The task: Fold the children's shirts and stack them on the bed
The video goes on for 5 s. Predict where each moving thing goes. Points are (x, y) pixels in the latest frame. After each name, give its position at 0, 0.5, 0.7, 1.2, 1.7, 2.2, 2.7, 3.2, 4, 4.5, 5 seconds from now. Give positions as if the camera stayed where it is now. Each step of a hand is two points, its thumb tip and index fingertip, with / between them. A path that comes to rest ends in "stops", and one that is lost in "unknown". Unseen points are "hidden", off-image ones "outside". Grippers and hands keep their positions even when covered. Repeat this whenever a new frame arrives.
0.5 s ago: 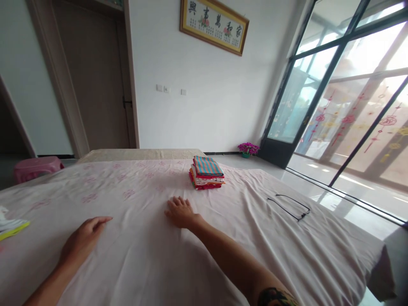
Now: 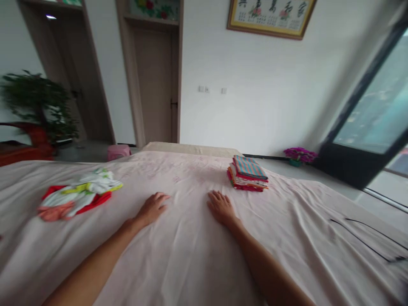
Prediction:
white Daisy Duck shirt with yellow trim: (96, 183) (96, 183) (97, 181) (106, 171) (161, 196) (161, 195) (185, 207) (179, 208) (183, 203) (180, 201) (178, 188)
left hand: (163, 205)/(169, 198) (103, 192)/(99, 186) (103, 191)/(98, 189) (115, 168)/(114, 167) (159, 194)/(164, 190) (145, 197)/(144, 195) (168, 204)/(171, 200) (155, 200)/(158, 193) (181, 217)/(183, 203) (167, 194)/(165, 194) unknown
right hand: (208, 202)/(209, 194) (210, 201)/(209, 193) (210, 201)/(209, 193) (210, 200)/(209, 193) (211, 200)/(208, 195) (199, 212)/(198, 204) (230, 197)/(228, 187) (200, 211)/(199, 208) (199, 209)/(195, 210) (208, 205)/(203, 203) (225, 178)/(224, 180)

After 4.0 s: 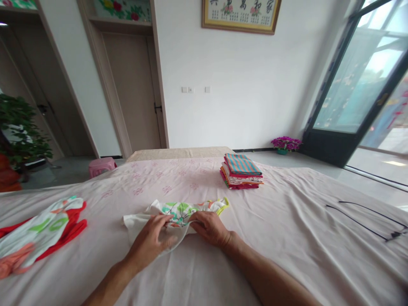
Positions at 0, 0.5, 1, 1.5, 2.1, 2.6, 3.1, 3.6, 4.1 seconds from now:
white Daisy Duck shirt with yellow trim: (175, 218) (171, 216) (166, 203) (163, 190) (174, 192) (174, 212) stops
left hand: (173, 236)/(174, 219) (152, 213)/(151, 213) unknown
right hand: (194, 224)/(189, 225) (203, 216)/(198, 214) (218, 183)/(217, 186) (211, 148)/(211, 147) (223, 193)/(219, 194) (240, 219)/(229, 224) (185, 189)/(182, 185) (194, 184)/(196, 178) (200, 185)/(204, 178)

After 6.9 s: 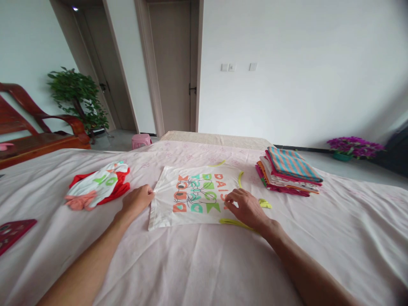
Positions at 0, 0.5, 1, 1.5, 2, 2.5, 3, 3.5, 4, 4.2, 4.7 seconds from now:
left hand: (153, 193)/(151, 196) (174, 199)/(177, 190) (176, 197)/(172, 190) (180, 186)/(170, 177) (181, 186)/(176, 176) (183, 188)/(177, 178) (183, 190)/(178, 178) (172, 204)/(170, 190) (165, 219)/(173, 205) (166, 222)/(174, 217) (166, 222)/(171, 218)
right hand: (228, 203)/(228, 204) (220, 216)/(212, 219) (228, 221)/(214, 221) (228, 220)/(214, 220) (213, 182)/(211, 175) (208, 173)/(209, 165) (226, 185)/(226, 176) (264, 203)/(256, 197) (276, 232)/(265, 231) (269, 227)/(261, 228) (266, 220)/(257, 222)

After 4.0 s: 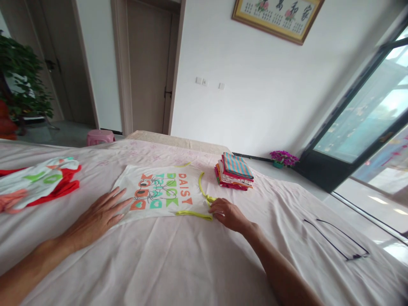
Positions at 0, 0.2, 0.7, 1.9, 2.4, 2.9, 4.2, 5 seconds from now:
white Daisy Duck shirt with yellow trim: (162, 193) (161, 193) (161, 192) (158, 192) (159, 181) (162, 181) (159, 195) (161, 195)
left hand: (120, 214)/(132, 200) (122, 216)/(132, 211) (122, 216)/(128, 213) unknown
right hand: (218, 215)/(210, 215) (214, 211)/(207, 213) (212, 206)/(205, 209) (200, 205)/(197, 206) (197, 182)/(195, 184) (195, 180)/(196, 182) (210, 207)/(198, 203) (189, 201)/(187, 188)

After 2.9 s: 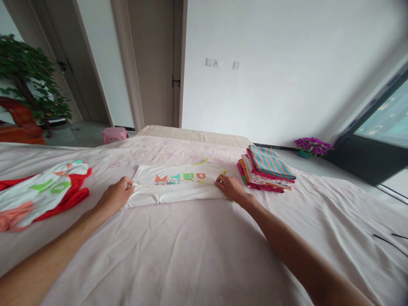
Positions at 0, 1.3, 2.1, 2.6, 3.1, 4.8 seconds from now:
white Daisy Duck shirt with yellow trim: (178, 184) (177, 208) (179, 206) (179, 206) (179, 206) (176, 208)
right hand: (217, 183)/(218, 184) (243, 221)/(227, 216) (213, 211)/(209, 194) (195, 200)/(196, 185) (221, 171)/(221, 171) (208, 181)/(206, 173)

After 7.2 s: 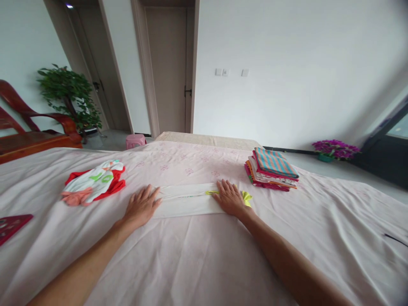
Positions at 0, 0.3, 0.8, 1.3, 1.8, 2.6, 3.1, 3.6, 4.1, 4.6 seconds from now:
white Daisy Duck shirt with yellow trim: (186, 200) (186, 200) (187, 199) (189, 199) (189, 199) (190, 199) (190, 200) (190, 201) (190, 202) (195, 200)
left hand: (159, 200)/(158, 189) (160, 191)/(164, 187) (155, 184)/(151, 187) (161, 191)/(159, 191) (149, 202)/(149, 194) (150, 206)/(150, 196) (145, 208)/(148, 196) (152, 200)/(156, 199) (157, 195)/(165, 195) (176, 202)/(176, 190)
right hand: (214, 195)/(218, 183) (210, 199)/(208, 187) (206, 200)/(201, 195) (207, 200)/(201, 194) (207, 200)/(202, 194) (203, 207)/(203, 210) (200, 211)/(201, 216) (200, 215)/(196, 215) (201, 216)/(197, 218) (215, 199)/(215, 185)

